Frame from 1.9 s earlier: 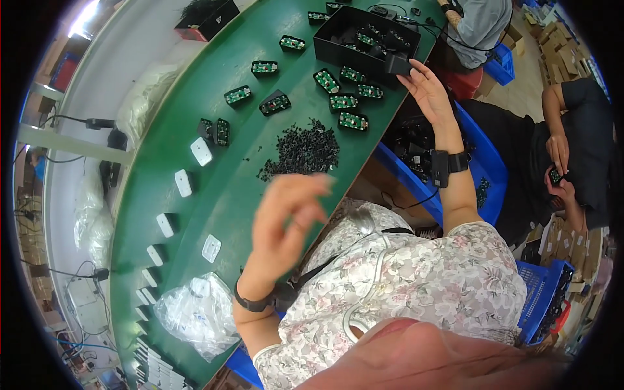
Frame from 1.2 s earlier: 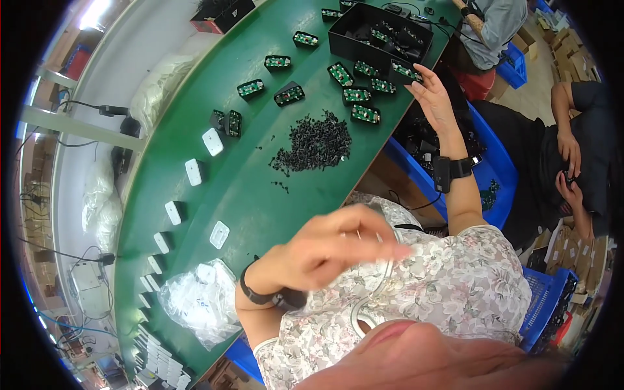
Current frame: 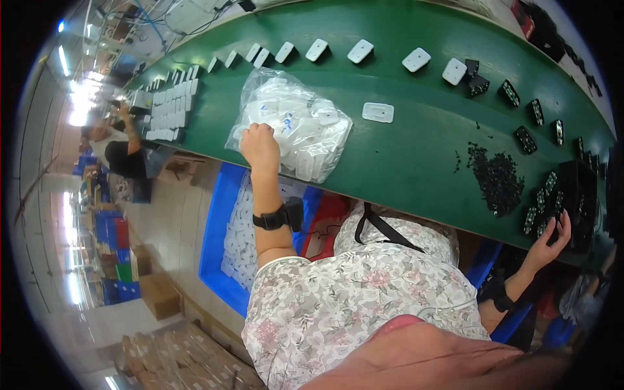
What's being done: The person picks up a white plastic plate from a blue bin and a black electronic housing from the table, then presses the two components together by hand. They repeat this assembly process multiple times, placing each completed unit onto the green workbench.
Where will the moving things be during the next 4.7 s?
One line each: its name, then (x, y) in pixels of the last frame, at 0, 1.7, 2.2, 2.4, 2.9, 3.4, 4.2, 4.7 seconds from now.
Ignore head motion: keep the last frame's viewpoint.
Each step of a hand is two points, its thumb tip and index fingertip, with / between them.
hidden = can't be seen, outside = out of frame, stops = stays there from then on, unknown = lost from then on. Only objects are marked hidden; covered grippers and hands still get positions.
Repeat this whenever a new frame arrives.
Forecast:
black housing with circuit board: (478, 87) (478, 87) (478, 87) (478, 87) (465, 90) (468, 93) (462, 108) (469, 111)
white plastic plate: hidden hidden hidden (411, 125) (427, 135) (431, 133) (425, 135) (428, 131)
white plastic plate: hidden hidden hidden (408, 130) (395, 131) (382, 133) (371, 132) (367, 139)
left hand: (275, 128)/(272, 129) (276, 129)/(277, 119) (297, 78)/(294, 68) (413, 115)/(411, 106) (427, 153)/(420, 115) (428, 156)/(432, 118) (352, 143)/(360, 126) (428, 145)/(427, 121)
right hand: (554, 217)/(564, 210) (470, 151)/(474, 144) (457, 131)/(457, 124) (470, 128)/(468, 118) (475, 96)/(468, 71) (473, 101)/(473, 82) (465, 115)/(468, 99) (461, 148)/(470, 141)

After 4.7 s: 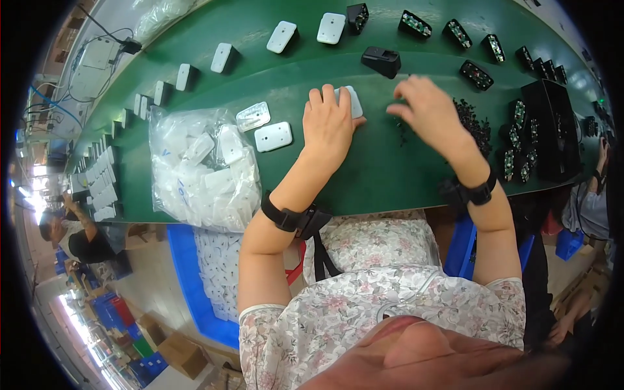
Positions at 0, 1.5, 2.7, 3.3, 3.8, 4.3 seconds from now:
black housing with circuit board: (357, 17) (357, 17) (357, 17) (357, 17) (361, 13) (392, 68)
white plastic plate: (349, 101) (282, 114) stops
bunch of white plastic plates: hidden hidden hidden hidden (209, 250) (311, 167)
left hand: (355, 117)/(343, 91) (180, 233)/(179, 230) (265, 211)/(256, 212) (237, 229)/(230, 225) (199, 254)/(199, 250) (302, 140)/(301, 121)
right hand: (395, 107)/(403, 96) (381, 105)/(379, 98) (377, 97)/(372, 92) (319, 77)/(299, 58) (367, 17)/(361, 2) (385, 76)/(384, 49)

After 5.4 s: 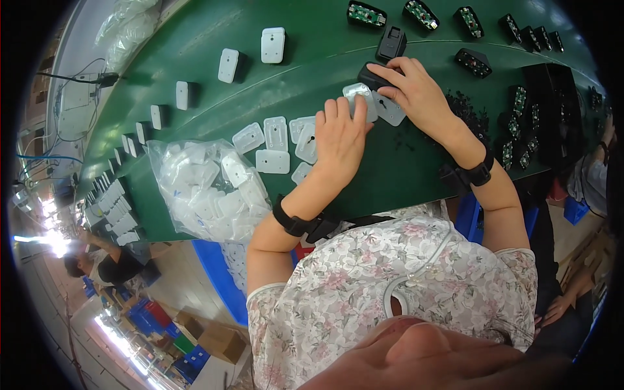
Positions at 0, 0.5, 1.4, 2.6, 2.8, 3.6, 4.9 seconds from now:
black housing with circuit board: (377, 77) (387, 57) (340, 73) (334, 80) (317, 56) (312, 69) (278, 56)
black housing with circuit board: (367, 15) (367, 15) (367, 15) (367, 15) (367, 15) (367, 15) (365, 58)
white plastic plate: (359, 99) (344, 75) (323, 88) (328, 92) (317, 69) (305, 75) (272, 54)
white plastic plate: (389, 108) (389, 108) (389, 108) (389, 108) (389, 108) (389, 108) (354, 100)
left hand: (370, 129)/(358, 97) (355, 103)/(338, 79) (309, 98)/(325, 69) (320, 98)/(333, 71) (315, 70)/(307, 57) (309, 77)/(308, 77) (362, 104)/(345, 84)
right hand: (385, 91)/(374, 65) (399, 68)/(395, 43) (356, 81)/(346, 59) (350, 73)/(339, 59) (334, 52)/(325, 43) (321, 68)/(311, 54) (379, 63)/(366, 41)

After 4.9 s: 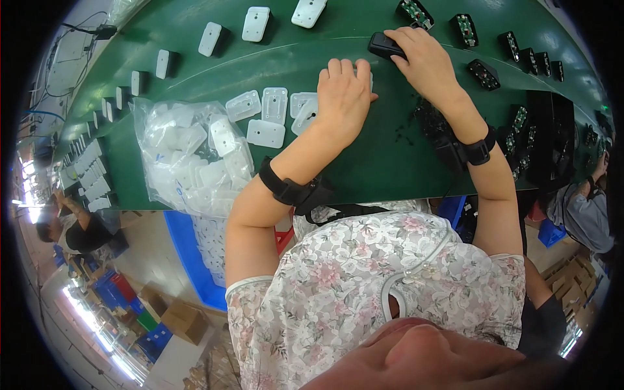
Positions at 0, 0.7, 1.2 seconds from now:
black housing with circuit board: (387, 46) (354, 70) (359, 68)
white plastic plate: (369, 84) (353, 79) (358, 79)
left hand: (370, 92)/(357, 68) (312, 80)/(344, 54) (330, 91)/(352, 65)
right hand: (396, 54)/(389, 30) (372, 75)/(356, 53) (382, 77)/(366, 56)

